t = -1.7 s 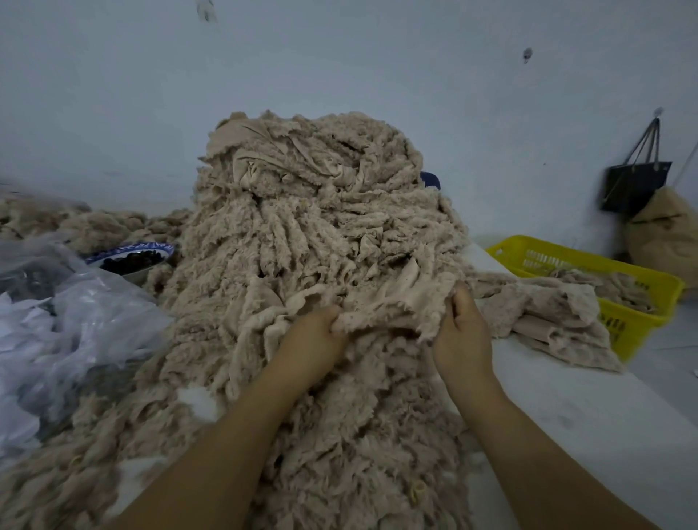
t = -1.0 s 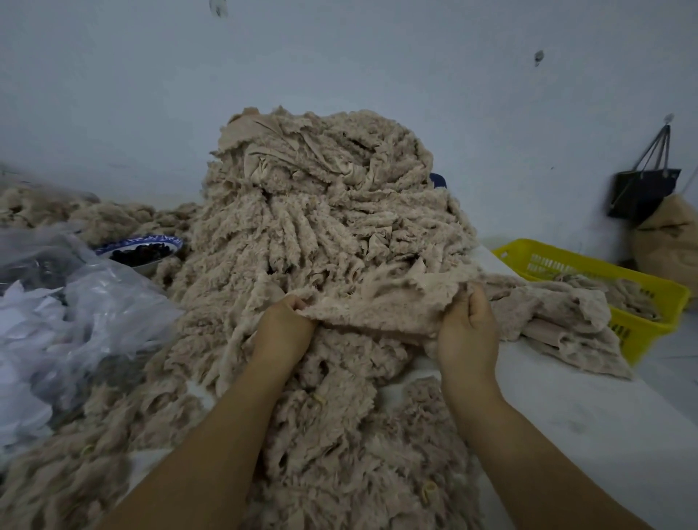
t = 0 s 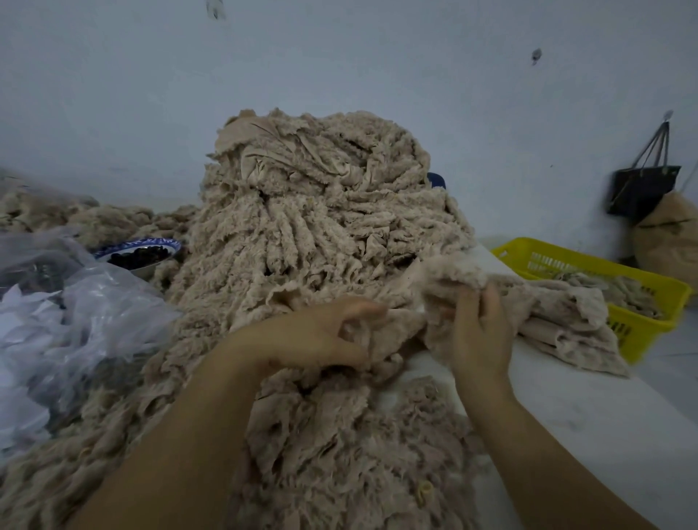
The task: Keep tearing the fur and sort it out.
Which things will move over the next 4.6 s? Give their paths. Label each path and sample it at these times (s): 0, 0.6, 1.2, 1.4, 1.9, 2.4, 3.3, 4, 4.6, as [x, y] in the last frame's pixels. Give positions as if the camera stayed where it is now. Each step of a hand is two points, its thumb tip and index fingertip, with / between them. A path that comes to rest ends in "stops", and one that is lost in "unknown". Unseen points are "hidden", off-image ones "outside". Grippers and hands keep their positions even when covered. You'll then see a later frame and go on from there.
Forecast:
beige faux fur piece: [414, 306] [361, 285] [386, 322] [386, 327] [391, 325] [394, 332] [415, 323] [371, 309] [391, 314]
left hand: [381, 355]/[394, 306] [333, 267]/[357, 271] [369, 321]/[379, 312] [397, 278]/[413, 307] [410, 305]/[404, 327] [419, 322]/[413, 344] [421, 316]/[396, 334] [347, 256]/[359, 265] [419, 314]/[405, 309]
right hand: [465, 280]/[453, 271] [362, 330]/[353, 311] [395, 302]/[388, 327] [407, 295]/[398, 307] [415, 294]/[418, 322] [427, 290]/[422, 316] [433, 302]/[433, 314] [385, 303]/[386, 331] [401, 314]/[410, 327]

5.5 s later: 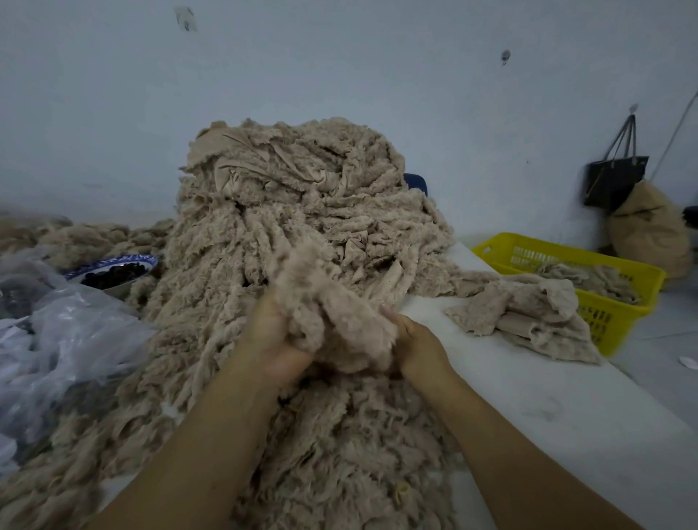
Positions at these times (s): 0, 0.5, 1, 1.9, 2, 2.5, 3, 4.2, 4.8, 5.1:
beige faux fur piece: [338, 311] [339, 295] [352, 308] [351, 314] [363, 317] [560, 260] [539, 319] stops
long beige faux fur strip: hidden hidden hidden hidden hidden [368, 340] [352, 335] [340, 317] [334, 300] [339, 301]
left hand: [312, 267]/[335, 276] [316, 262]/[332, 270] [333, 287]/[337, 295] [350, 276]/[367, 292] [354, 272]/[364, 284] [385, 353]/[366, 326] [328, 296]/[330, 314] [329, 276]/[339, 291] [278, 259]/[305, 258] [281, 261]/[306, 263]
right hand: [386, 316]/[370, 314] [389, 295]/[362, 327] [377, 306]/[386, 336] [323, 338]/[323, 326] [322, 335]/[317, 331] [449, 266]/[423, 282] [369, 326]/[376, 342] [363, 325]/[348, 324] [397, 321]/[403, 348] [409, 318]/[409, 337]

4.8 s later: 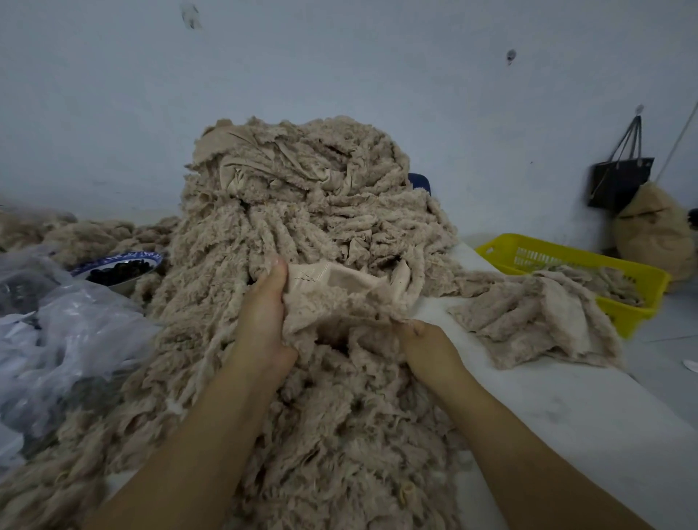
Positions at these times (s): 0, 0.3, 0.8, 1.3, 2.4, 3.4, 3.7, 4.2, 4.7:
long beige faux fur strip: [338, 297] [343, 299] [353, 317] [347, 345] [362, 317] [362, 343] [366, 333] [345, 314] [316, 309]
left hand: [284, 256]/[310, 256] [286, 259]/[311, 261] [334, 285]/[340, 286] [363, 286]/[369, 293] [307, 293]/[327, 291] [373, 286]/[372, 322] [366, 282]/[361, 325] [314, 247]/[330, 253] [257, 233]/[294, 248]
right hand: [400, 319]/[406, 346] [412, 316]/[412, 336] [416, 291]/[394, 298] [360, 313]/[370, 341] [418, 280]/[417, 315] [387, 299]/[384, 332] [398, 303]/[395, 335] [403, 319]/[412, 353] [390, 309]/[405, 342]

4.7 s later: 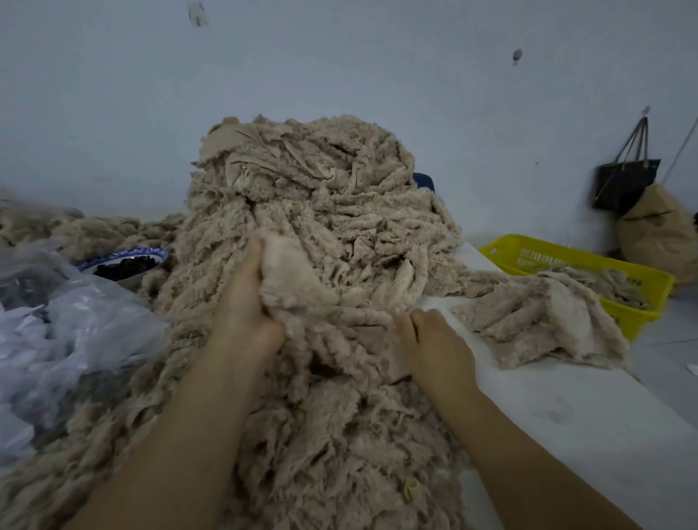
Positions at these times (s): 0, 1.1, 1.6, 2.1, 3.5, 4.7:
long beige faux fur strip: [322, 306] [384, 315] [351, 298] [365, 325] [329, 337] [356, 321]
left hand: [265, 230]/[301, 246] [325, 315]/[323, 311] [248, 297]/[276, 261] [312, 299]/[329, 274] [255, 277]/[265, 295] [322, 320]/[325, 324]
right hand: [395, 307]/[409, 340] [463, 278]/[444, 287] [455, 287]/[438, 305] [429, 299]/[434, 287] [384, 317]/[389, 329] [388, 299]/[387, 284]

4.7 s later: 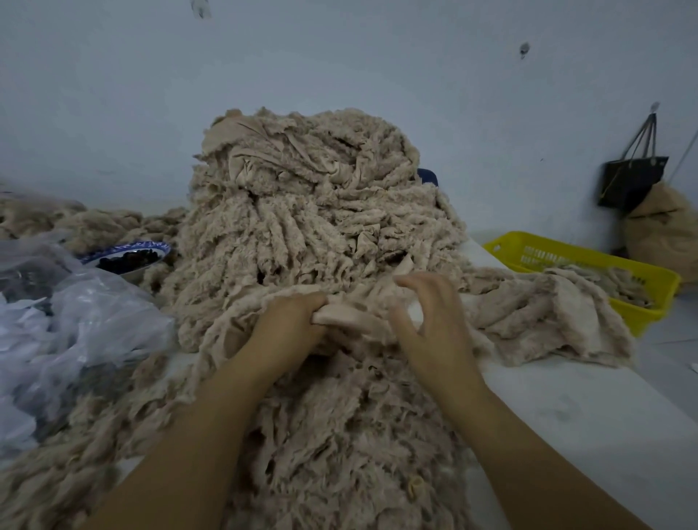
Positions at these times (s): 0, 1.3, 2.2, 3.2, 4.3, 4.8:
long beige faux fur strip: [360, 317] [372, 328] [381, 304] [401, 309] [430, 321] [381, 318]
left hand: [326, 316]/[328, 321] [347, 304]/[351, 315] [294, 308]/[286, 322] [408, 313]/[355, 338] [422, 297]/[364, 326] [378, 285]/[365, 283]
right hand: [393, 295]/[392, 280] [418, 286]/[413, 300] [420, 272]/[413, 275] [435, 286]/[438, 284] [450, 293]/[444, 297] [394, 289]/[383, 286]

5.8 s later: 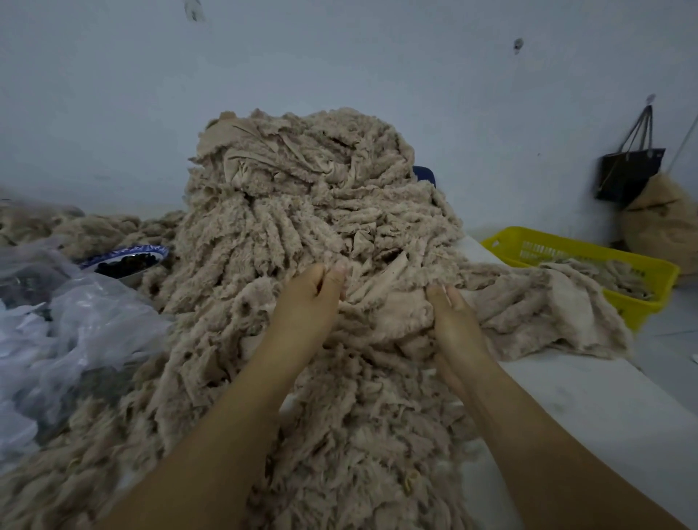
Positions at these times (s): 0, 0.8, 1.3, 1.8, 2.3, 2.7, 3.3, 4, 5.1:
long beige faux fur strip: [390, 311] [417, 316] [444, 309] [392, 303] [338, 275] [385, 305] [374, 306] [370, 318] [368, 315]
left hand: [341, 263]/[336, 296] [428, 323]/[374, 349] [501, 374]/[425, 386] [415, 298]/[408, 336] [274, 228]/[292, 225] [371, 261]/[365, 291] [370, 281]/[372, 285] [368, 318]/[375, 323] [355, 291]/[353, 312]
right hand: [428, 280]/[436, 278] [442, 290]/[432, 278] [461, 298]/[445, 298] [407, 276]/[396, 270] [411, 308]/[406, 311] [418, 304]/[406, 283] [416, 281]/[403, 305] [391, 281]/[367, 299] [427, 266]/[394, 293]

